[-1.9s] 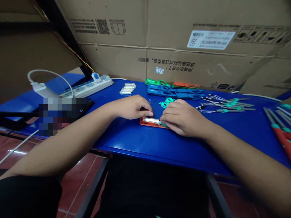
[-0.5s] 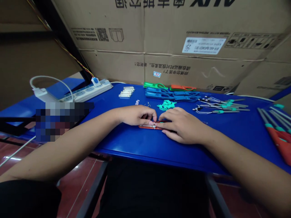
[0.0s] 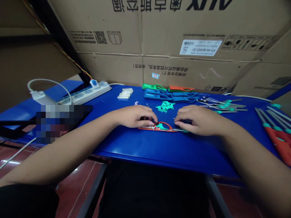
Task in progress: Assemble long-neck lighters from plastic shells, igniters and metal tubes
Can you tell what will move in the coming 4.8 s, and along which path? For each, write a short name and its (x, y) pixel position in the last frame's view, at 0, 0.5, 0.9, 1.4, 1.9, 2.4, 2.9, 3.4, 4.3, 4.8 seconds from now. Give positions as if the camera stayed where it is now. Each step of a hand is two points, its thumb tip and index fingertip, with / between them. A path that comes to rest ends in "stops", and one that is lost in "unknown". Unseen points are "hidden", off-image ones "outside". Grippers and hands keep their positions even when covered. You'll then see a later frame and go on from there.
orange lighter body with metal tube: (157, 128) (163, 128) (163, 127) (162, 128) stops
orange cover shell half: (181, 88) (181, 88) (181, 88) (181, 88) (181, 88) (181, 88) (181, 88) (181, 88) (178, 88) (167, 119)
left hand: (153, 125)/(159, 124) (156, 128)/(158, 130) (156, 131)/(160, 131) (155, 133)/(159, 131) (155, 132)/(159, 129) (150, 128)/(157, 125) (150, 121)/(156, 120) (146, 106)/(148, 106) (143, 98)/(144, 98) (164, 126)/(170, 108)
right hand: (177, 124)/(176, 126) (172, 131)/(169, 130) (172, 129)/(167, 131) (173, 131)/(165, 132) (174, 134)/(167, 135) (174, 135)/(167, 135) (183, 111)/(181, 112) (180, 107)/(173, 101) (186, 91)/(186, 90) (171, 110)/(167, 114)

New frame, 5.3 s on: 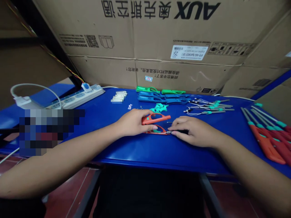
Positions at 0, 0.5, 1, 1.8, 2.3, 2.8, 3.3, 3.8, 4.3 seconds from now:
orange lighter body with metal tube: (158, 132) (160, 132) (161, 132) (161, 132) (164, 134) (166, 133) (166, 133) (165, 133) (164, 133)
orange cover shell half: (155, 119) (157, 123) (157, 123) (157, 137) (156, 147) (157, 148) (158, 146) (157, 146) (156, 147)
left hand: (159, 130)/(158, 117) (158, 132)/(158, 120) (157, 132)/(158, 120) (157, 134)/(158, 135) (158, 140)/(159, 143) stops

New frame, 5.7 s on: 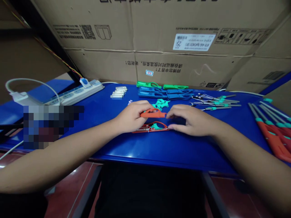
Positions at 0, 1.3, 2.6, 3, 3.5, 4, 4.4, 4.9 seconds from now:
orange lighter body with metal tube: (154, 128) (152, 129) (153, 129) (154, 129) (157, 130) (156, 125) (156, 121) (150, 120)
orange cover shell half: (151, 114) (151, 127) (151, 127) (152, 127) (156, 129) (155, 124) (156, 121) (150, 119)
left hand: (149, 114)/(156, 116) (142, 137)/(148, 126) (145, 130)/(155, 126) (145, 133)/(154, 127) (154, 128)/(155, 126) (159, 126)/(158, 126) (153, 120)/(156, 120) (158, 114)/(154, 118)
right hand: (169, 128)/(166, 120) (158, 133)/(152, 124) (159, 135)/(155, 123) (167, 133)/(170, 131) (179, 137)/(175, 128) (165, 127)/(163, 127) (163, 123)/(160, 123) (166, 117)/(155, 116)

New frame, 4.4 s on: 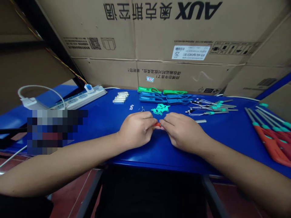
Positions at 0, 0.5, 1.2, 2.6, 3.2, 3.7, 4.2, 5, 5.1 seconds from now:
orange lighter body with metal tube: (157, 125) (151, 124) (155, 114) (171, 107) (158, 134) (141, 132) stops
orange cover shell half: (156, 125) (151, 124) (156, 115) (172, 108) (159, 134) (144, 132) stops
tiny screw: hidden hidden hidden hidden hidden hidden (141, 110) (160, 116) (162, 116)
left hand: (154, 124)/(157, 125) (159, 118)/(155, 123) (154, 106)/(155, 103) (159, 170)/(148, 159) (153, 137)/(154, 129) (135, 109)/(135, 110) (137, 109)/(140, 110) (163, 116)/(162, 120) (162, 118)/(162, 119)
right hand: (164, 127)/(161, 127) (166, 121)/(156, 121) (162, 125)/(157, 110) (174, 120)/(167, 103) (160, 139)/(154, 129) (174, 117)/(171, 112) (172, 119)/(168, 114) (164, 120)/(159, 117) (166, 118)/(161, 117)

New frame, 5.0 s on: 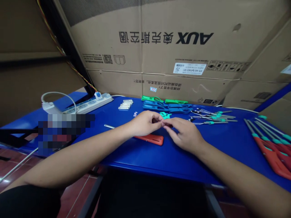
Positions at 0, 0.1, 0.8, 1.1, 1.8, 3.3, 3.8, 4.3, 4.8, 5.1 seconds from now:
orange lighter body with metal tube: (146, 138) (146, 138) (154, 139) (154, 139) (154, 139) (156, 137) (155, 137) (155, 137) (155, 137) (157, 136)
orange cover shell half: (149, 138) (149, 138) (156, 139) (156, 139) (156, 139) (158, 137) stops
tiny screw: (162, 123) (164, 123) (161, 139) (162, 139) (162, 140) hidden hidden hidden hidden hidden
left hand: (165, 123)/(164, 126) (164, 125)/(164, 126) (157, 147)/(160, 138) (157, 147)/(160, 138) (157, 146)/(161, 139) (161, 145)/(167, 138) (161, 146)/(167, 138) (161, 145)/(167, 138) (161, 145)/(167, 138) (168, 140)/(171, 137)
right hand: (166, 126)/(161, 124) (168, 125)/(163, 124) (164, 138)/(161, 140) (163, 138)/(161, 140) (167, 143)/(163, 145) (179, 123)/(173, 127) (179, 123)/(173, 128) (177, 123)/(172, 128) (175, 124)/(171, 128) (158, 124)/(177, 125)

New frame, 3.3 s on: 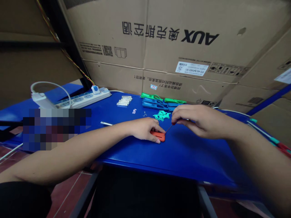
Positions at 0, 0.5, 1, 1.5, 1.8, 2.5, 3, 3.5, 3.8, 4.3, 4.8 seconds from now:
left hand: (160, 144)/(166, 136) (160, 144)/(166, 136) (160, 144)/(166, 136) (160, 144)/(166, 137) (167, 139)/(170, 136) (164, 134)/(173, 130) (169, 133)/(167, 138) (168, 133)/(167, 138) stops
right hand: (181, 123)/(174, 126) (181, 123)/(174, 127) (179, 122)/(173, 127) (177, 123)/(172, 127) (159, 122)/(178, 124) (175, 118)/(187, 124) (178, 119)/(169, 117) (177, 121)/(170, 120) (169, 116)/(176, 116) (169, 120)/(183, 122) (174, 119)/(181, 122)

